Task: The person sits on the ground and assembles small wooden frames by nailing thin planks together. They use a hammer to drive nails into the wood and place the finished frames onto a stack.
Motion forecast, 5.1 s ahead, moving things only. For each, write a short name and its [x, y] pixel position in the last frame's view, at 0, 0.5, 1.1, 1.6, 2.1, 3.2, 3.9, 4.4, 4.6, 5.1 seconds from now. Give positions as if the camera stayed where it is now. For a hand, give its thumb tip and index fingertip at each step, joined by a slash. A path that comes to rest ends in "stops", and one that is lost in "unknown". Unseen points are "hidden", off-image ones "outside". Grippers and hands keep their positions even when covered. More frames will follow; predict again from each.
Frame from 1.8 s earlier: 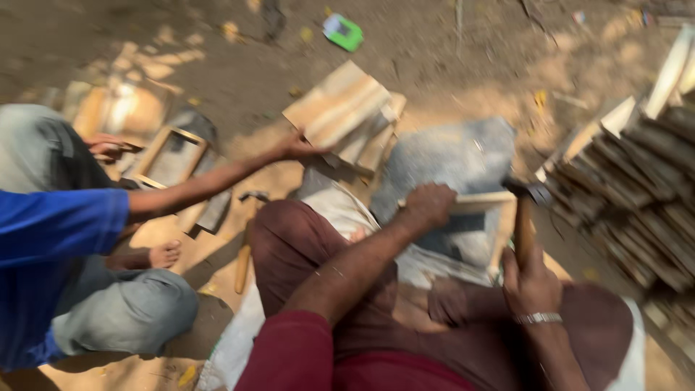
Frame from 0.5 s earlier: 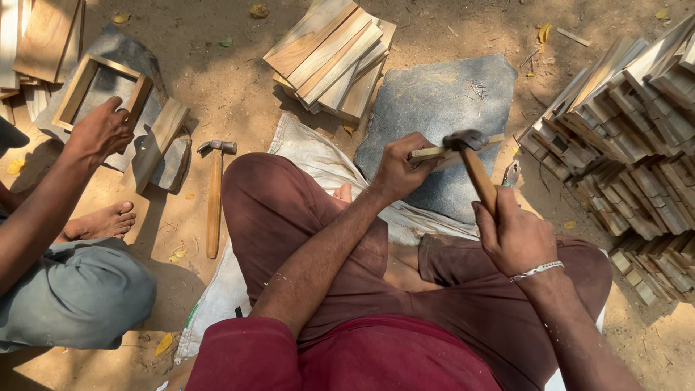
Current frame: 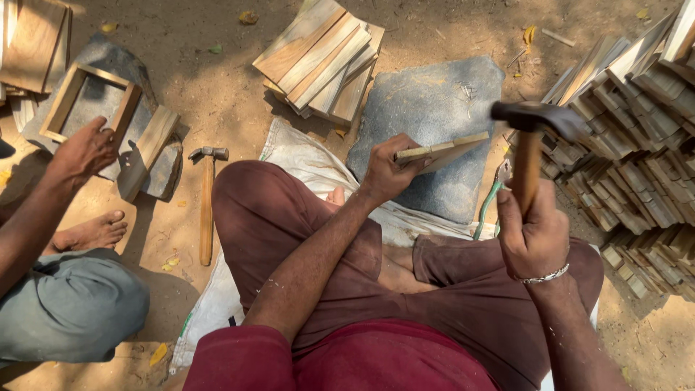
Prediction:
claw hammer with wooden handle: [528, 163] [507, 235] [495, 194] [476, 269] [476, 269] [476, 269] [476, 269] [449, 231] stops
nailed wooden panel: [443, 153] [458, 162] [455, 163] [509, 181] outside hidden hidden hidden hidden hidden
left hand: [428, 158]/[421, 155] [404, 169]/[412, 160] [404, 172]/[411, 161] [462, 219]/[459, 196] [438, 188]/[437, 171] [330, 107]/[334, 112] [319, 103]/[313, 115] [351, 112]/[346, 119] [364, 113]/[357, 119] [373, 123]/[366, 129]
right hand: [502, 184]/[510, 183] [490, 239]/[484, 236] [473, 216]/[493, 219] [507, 239]/[533, 209] outside [597, 217]/[645, 203] [435, 204]/[451, 178] [443, 206]/[468, 187] [444, 206]/[471, 183] [447, 208]/[475, 176]

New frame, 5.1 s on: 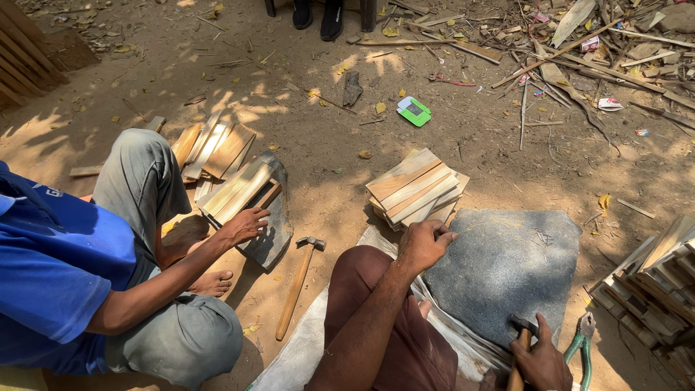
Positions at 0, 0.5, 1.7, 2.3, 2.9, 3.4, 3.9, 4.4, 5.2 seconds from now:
claw hammer with wooden handle: [520, 356] [514, 371] [514, 371] [514, 371] [514, 371] [514, 371] [514, 371] [524, 380] [578, 382]
wide orange-grained plank: [403, 174] [403, 174] [404, 170] [488, 265] [487, 259] stops
narrow pale plank: [416, 187] [416, 187] [416, 184] [488, 286] [487, 280] stops
narrow pale plank with brown streak: [425, 197] [425, 197] [421, 193] [489, 300] [490, 294] [488, 288] [491, 293] [500, 296] [500, 296]
left hand: [456, 238]/[448, 241] [430, 236]/[418, 216] [416, 209]/[381, 188] [465, 297]/[451, 255] [461, 293]/[452, 245] [459, 284]/[442, 239] [449, 283]/[445, 273] [497, 250]/[494, 246] [548, 237]/[550, 237]
right hand: [514, 342]/[545, 316] [515, 320]/[539, 310] [439, 165]/[440, 154] [525, 302]/[539, 286] [518, 311]/[549, 279] [526, 314]/[550, 294] [528, 317]/[540, 300] [509, 363]/[543, 333] [536, 375]/[562, 346]

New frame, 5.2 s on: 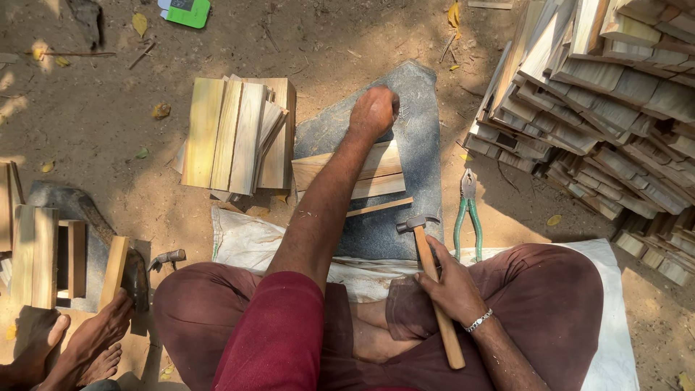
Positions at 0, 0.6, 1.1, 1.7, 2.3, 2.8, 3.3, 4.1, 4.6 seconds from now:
claw hammer with wooden handle: [433, 282] [433, 281] [435, 275] [406, 257] [406, 255] [406, 253] [407, 250] [386, 249] [386, 251]
left hand: [388, 110]/[391, 109] [386, 114]/[385, 112] [341, 165]/[341, 163] [349, 212]/[348, 212] [350, 218]/[344, 220] [350, 212]/[353, 209] [352, 212]/[352, 214] stops
right hand: [414, 274]/[429, 230] [416, 273]/[428, 230] [417, 271]/[434, 235] [402, 273]/[414, 238] [403, 273]/[415, 233] [404, 273]/[416, 233] [404, 272]/[416, 232] [394, 268]/[398, 228] [394, 271]/[397, 237]

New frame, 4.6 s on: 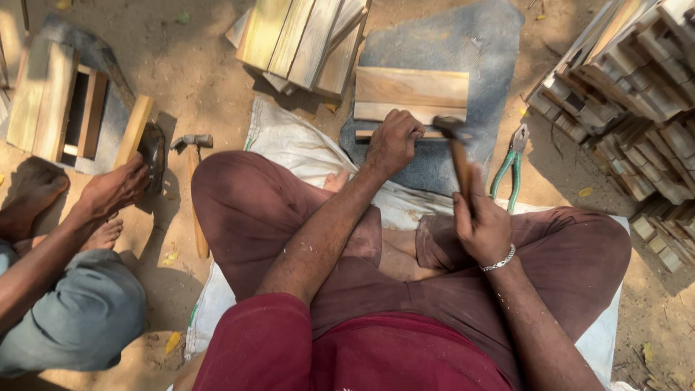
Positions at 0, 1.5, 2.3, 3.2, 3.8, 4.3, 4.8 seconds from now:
claw hammer with wooden handle: [464, 172] [463, 164] [465, 152] [466, 140] [470, 86] [501, 131] [476, 159]
narrow pale plank: [416, 113] [416, 113] [412, 121] [411, 133] [412, 125] [421, 144] [428, 125]
narrow pale plank with brown streak: [424, 135] [415, 154] [413, 151] [408, 158] [414, 151] [419, 168] [428, 135]
left hand: [417, 136]/[416, 136] [409, 153]/[414, 126] [406, 144]/[401, 116] [380, 148]/[366, 132] [401, 163]/[403, 154] [402, 173]/[411, 140] [392, 125]/[396, 119]
right hand: [456, 197]/[478, 160] [458, 190]/[476, 153] [447, 168]/[456, 166] [449, 163]/[464, 152] [483, 112]/[488, 98] [479, 154]/[489, 146] [472, 186]/[491, 146]

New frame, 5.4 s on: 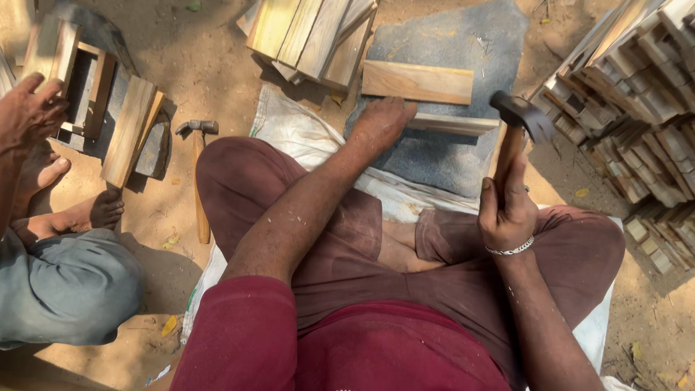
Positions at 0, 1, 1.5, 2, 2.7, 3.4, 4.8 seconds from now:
claw hammer with wooden handle: [509, 157] [506, 168] [467, 173] [471, 166] [474, 164] [471, 171] [468, 168]
narrow pale plank: [439, 119] [429, 140] [429, 140] [432, 132] [432, 132] [434, 141] [438, 140]
narrow pale plank with brown streak: [437, 129] [425, 158] [429, 133] [433, 128] [433, 128] [435, 136] [439, 134]
left hand: [398, 122]/[401, 116] [400, 160]/[410, 122] [391, 139]/[395, 136] [451, 47]/[450, 42] [436, 65]/[442, 60] [428, 129]/[428, 128] [429, 129]/[430, 130]
right hand: [487, 180]/[521, 153] [490, 184]/[524, 154] [460, 197]/[479, 157] stops

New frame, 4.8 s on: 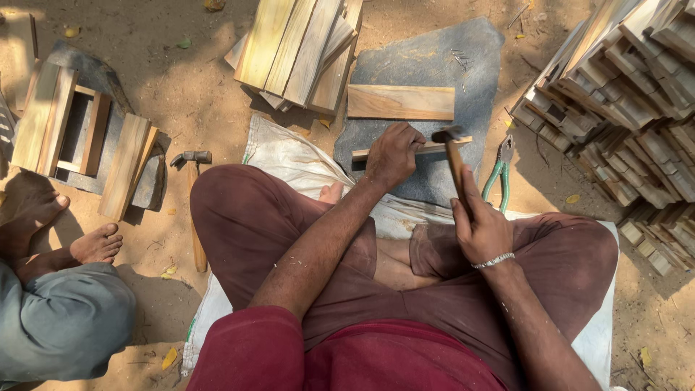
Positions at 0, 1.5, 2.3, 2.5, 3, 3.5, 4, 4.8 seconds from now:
claw hammer with wooden handle: [458, 177] [461, 155] [477, 163] [476, 147] [461, 142] [459, 144] [462, 144] [498, 36]
wide orange-grained plank: [401, 102] [401, 102] [406, 109] [409, 123] [404, 125] [405, 125] [408, 126] [417, 122]
narrow pale plank: [428, 151] [415, 150] [412, 149] [416, 157] [408, 155] [407, 155] [418, 158] [420, 154]
narrow pale plank with brown streak: [428, 144] [415, 168] [411, 167] [414, 174] [408, 174] [406, 173] [417, 177] [417, 171]
left hand: [418, 140]/[420, 141] [410, 156]/[409, 139] [404, 122]/[409, 106] [381, 145]/[373, 122] [380, 149]/[365, 129] [378, 146]/[363, 128] [406, 192]/[410, 146] [401, 181]/[410, 140]
right hand: [455, 205]/[470, 167] [452, 180]/[473, 145] [457, 169]/[467, 166] [455, 158]/[471, 153] [444, 160]/[461, 147] [442, 159]/[459, 144] [444, 161]/[459, 148] [498, 68]/[501, 58]

